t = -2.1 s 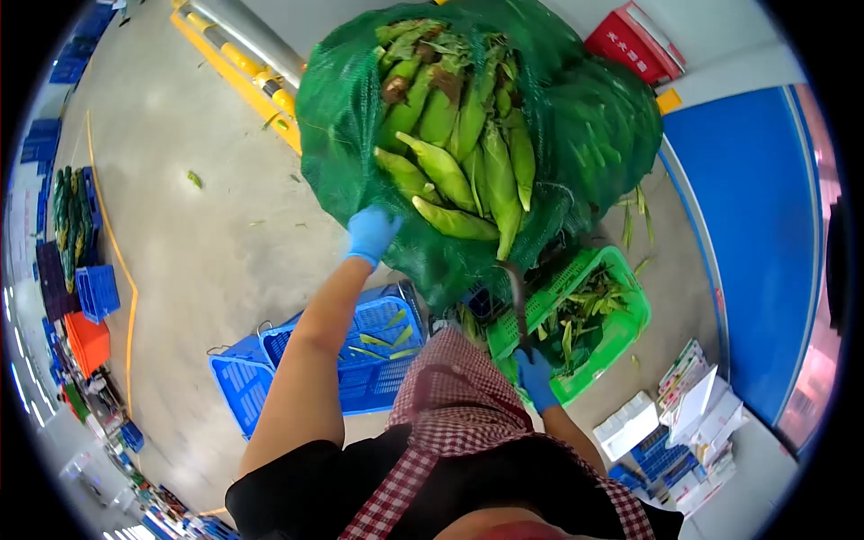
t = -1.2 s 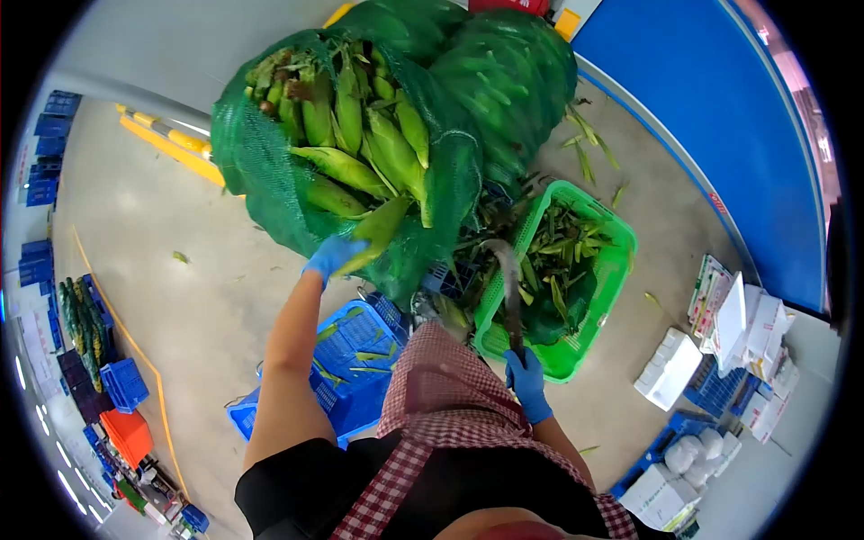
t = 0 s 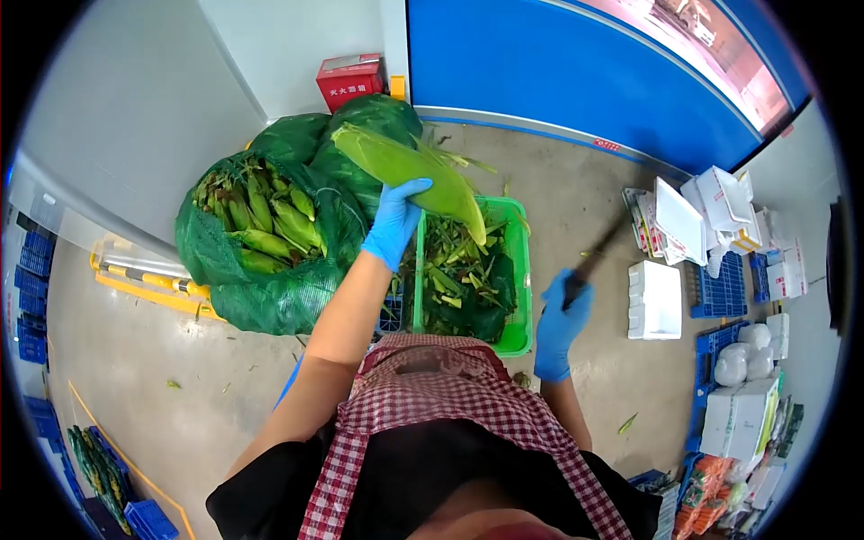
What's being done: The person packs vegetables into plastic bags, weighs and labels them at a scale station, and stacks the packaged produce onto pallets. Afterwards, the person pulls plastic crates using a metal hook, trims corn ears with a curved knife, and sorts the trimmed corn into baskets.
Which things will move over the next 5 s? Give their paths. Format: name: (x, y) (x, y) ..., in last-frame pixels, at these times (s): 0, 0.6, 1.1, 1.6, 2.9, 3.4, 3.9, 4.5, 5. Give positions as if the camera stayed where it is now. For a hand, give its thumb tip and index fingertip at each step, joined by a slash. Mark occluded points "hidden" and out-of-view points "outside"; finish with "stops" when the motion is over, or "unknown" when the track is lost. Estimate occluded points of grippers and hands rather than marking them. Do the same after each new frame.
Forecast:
curved knife: (601, 247) (499, 315) (394, 276) (409, 304) (491, 323) (411, 281) (415, 295) (506, 310) (671, 257)
green corn ear: (412, 175) (318, 358) (286, 414) (286, 414) (286, 414) hidden hidden hidden hidden
green corn ear: (262, 243) (262, 243) (260, 239) (270, 244) (331, 275) hidden hidden hidden hidden
green corn ear: (298, 225) (298, 225) (298, 225) (298, 225) (298, 225) (298, 225) (291, 220) (369, 247) (421, 130)
left hand: (427, 183)/(417, 157) (304, 343)/(313, 343) (264, 241)/(260, 228) (252, 233)/(252, 222) (326, 264)/(319, 260) (296, 269)/(297, 269) (309, 235)/(312, 240) (336, 304)/(342, 282) (437, 142)/(429, 120)
right hand: (555, 282)/(557, 283) (502, 344)/(505, 348) (403, 311)/(411, 312) (410, 342)/(419, 346) (484, 351)/(486, 357) (414, 311)/(421, 313) (411, 339)/(417, 341) (508, 339)/(515, 341) (573, 260)/(573, 259)

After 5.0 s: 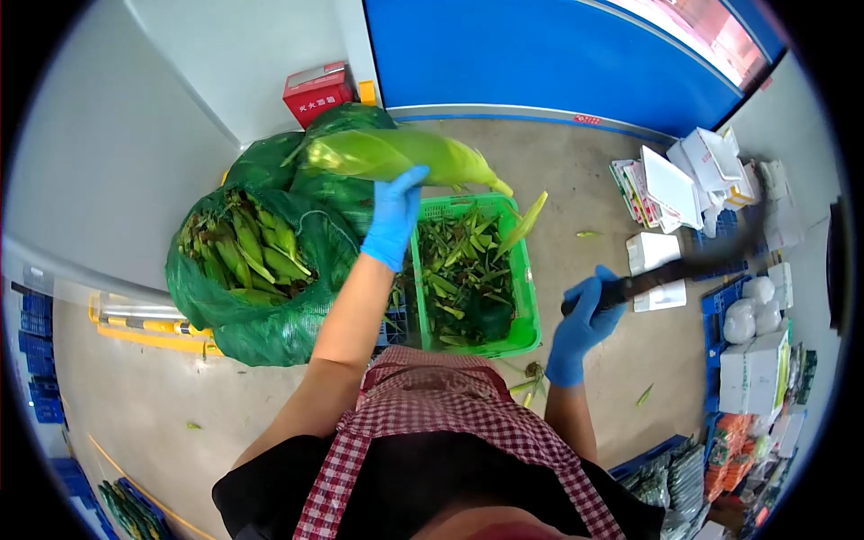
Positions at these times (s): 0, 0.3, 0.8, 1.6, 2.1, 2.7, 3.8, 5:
curved knife: (682, 267) (512, 350) (470, 304) (378, 243) (529, 294) (505, 291) (392, 301) (629, 250)
green corn ear: (402, 157) (378, 250) hidden hidden hidden hidden hidden hidden
green corn ear: (285, 236) (285, 236) (285, 236) (290, 256) (375, 242) (449, 190) hidden hidden
green corn ear: (227, 254) (227, 254) (227, 254) (227, 254) (227, 254) (227, 254) (226, 246) (408, 191)
left hand: (423, 171)/(410, 145) (388, 254)/(375, 237) (296, 373)/(295, 379) (296, 300)/(299, 304) (371, 333)/(373, 311) (473, 203)/(454, 173) (239, 252)/(224, 269) (427, 202)/(418, 178)
right hand: (582, 280)/(582, 278) (507, 377)/(512, 383) (476, 331)/(480, 334) (383, 280)/(394, 285) (532, 334)/(536, 338) (499, 320)/(504, 325) (396, 338)/(403, 339) (569, 286)/(573, 286)

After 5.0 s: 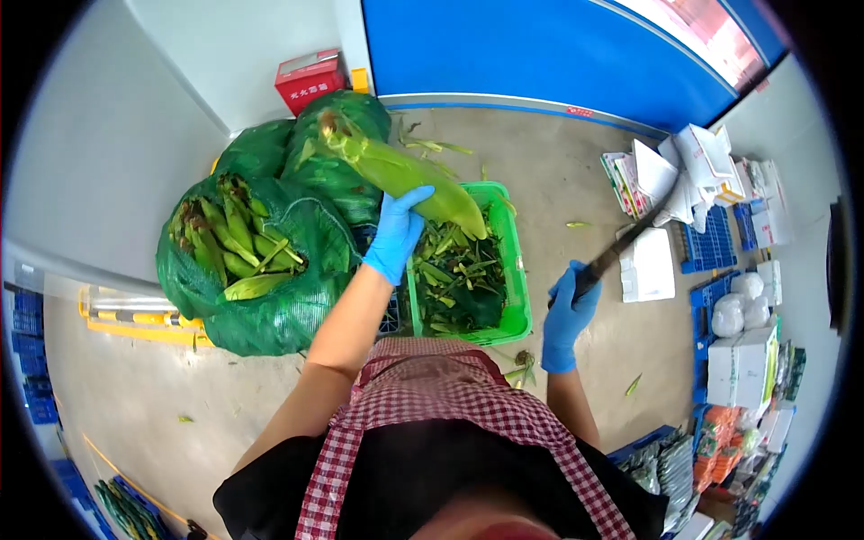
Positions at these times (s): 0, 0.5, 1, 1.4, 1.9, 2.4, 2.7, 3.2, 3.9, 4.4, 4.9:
curved knife: (625, 240) (498, 305) (395, 278) (406, 295) (437, 245) (630, 265) (496, 307) (473, 245) (513, 227) (497, 238) (349, 268)
green corn ear: (408, 178) (311, 286) hidden hidden hidden hidden hidden hidden hidden hidden hidden
green corn ear: (257, 286) (257, 286) (240, 282) (251, 275) (364, 231) (443, 200) (410, 248) (376, 229) (484, 240) (449, 255) hidden
left hand: (427, 190)/(418, 165) (334, 301)/(319, 287) (246, 288)/(241, 271) (247, 282)/(243, 272) (336, 261)/(330, 231) (457, 206)/(451, 183) (429, 250)/(412, 233) (357, 220)/(374, 210) (478, 226)/(481, 224) (435, 242)/(450, 237) (283, 336)/(283, 338)
right hand: (567, 274)/(571, 274) (502, 336)/(505, 341) (411, 310)/(418, 310) (414, 329)/(423, 331) (441, 277)/(452, 276) (567, 289)/(563, 297) (493, 339)/(497, 343) (447, 275)/(453, 273) (509, 288)/(498, 278) (488, 314)/(489, 290) (360, 299)/(367, 302)

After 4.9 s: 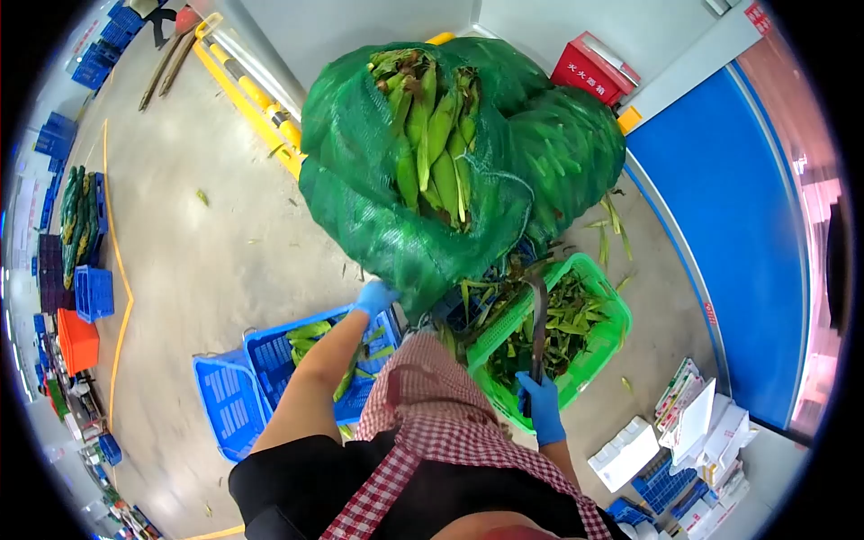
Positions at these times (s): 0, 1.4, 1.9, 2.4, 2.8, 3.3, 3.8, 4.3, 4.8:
curved knife: (539, 337) (656, 492) (553, 464) (546, 386) (519, 364) (579, 320) (608, 455) (531, 459) (545, 389)
green corn ear: (406, 173) (634, 369) (538, 349) hidden hidden hidden hidden hidden hidden
green corn ear: hidden hidden hidden (404, 112) (400, 101) (511, 173) (658, 403) (552, 387) hidden
left hand: (400, 293)/(393, 287) (637, 394)/(648, 371) (550, 384)/(551, 353) (423, 251)/(422, 240) (401, 121)/(381, 103) (480, 199)/(491, 165) (637, 372)/(638, 351) (543, 368)/(541, 345) (417, 248)/(414, 242)
right hand: (523, 377)/(522, 378) (627, 495)/(623, 494) (530, 476)/(525, 483) (533, 422)/(534, 429) (504, 398)/(508, 406) (554, 359)/(563, 363) (578, 473)/(577, 475) (513, 468)/(511, 471) (529, 421)/(531, 425)

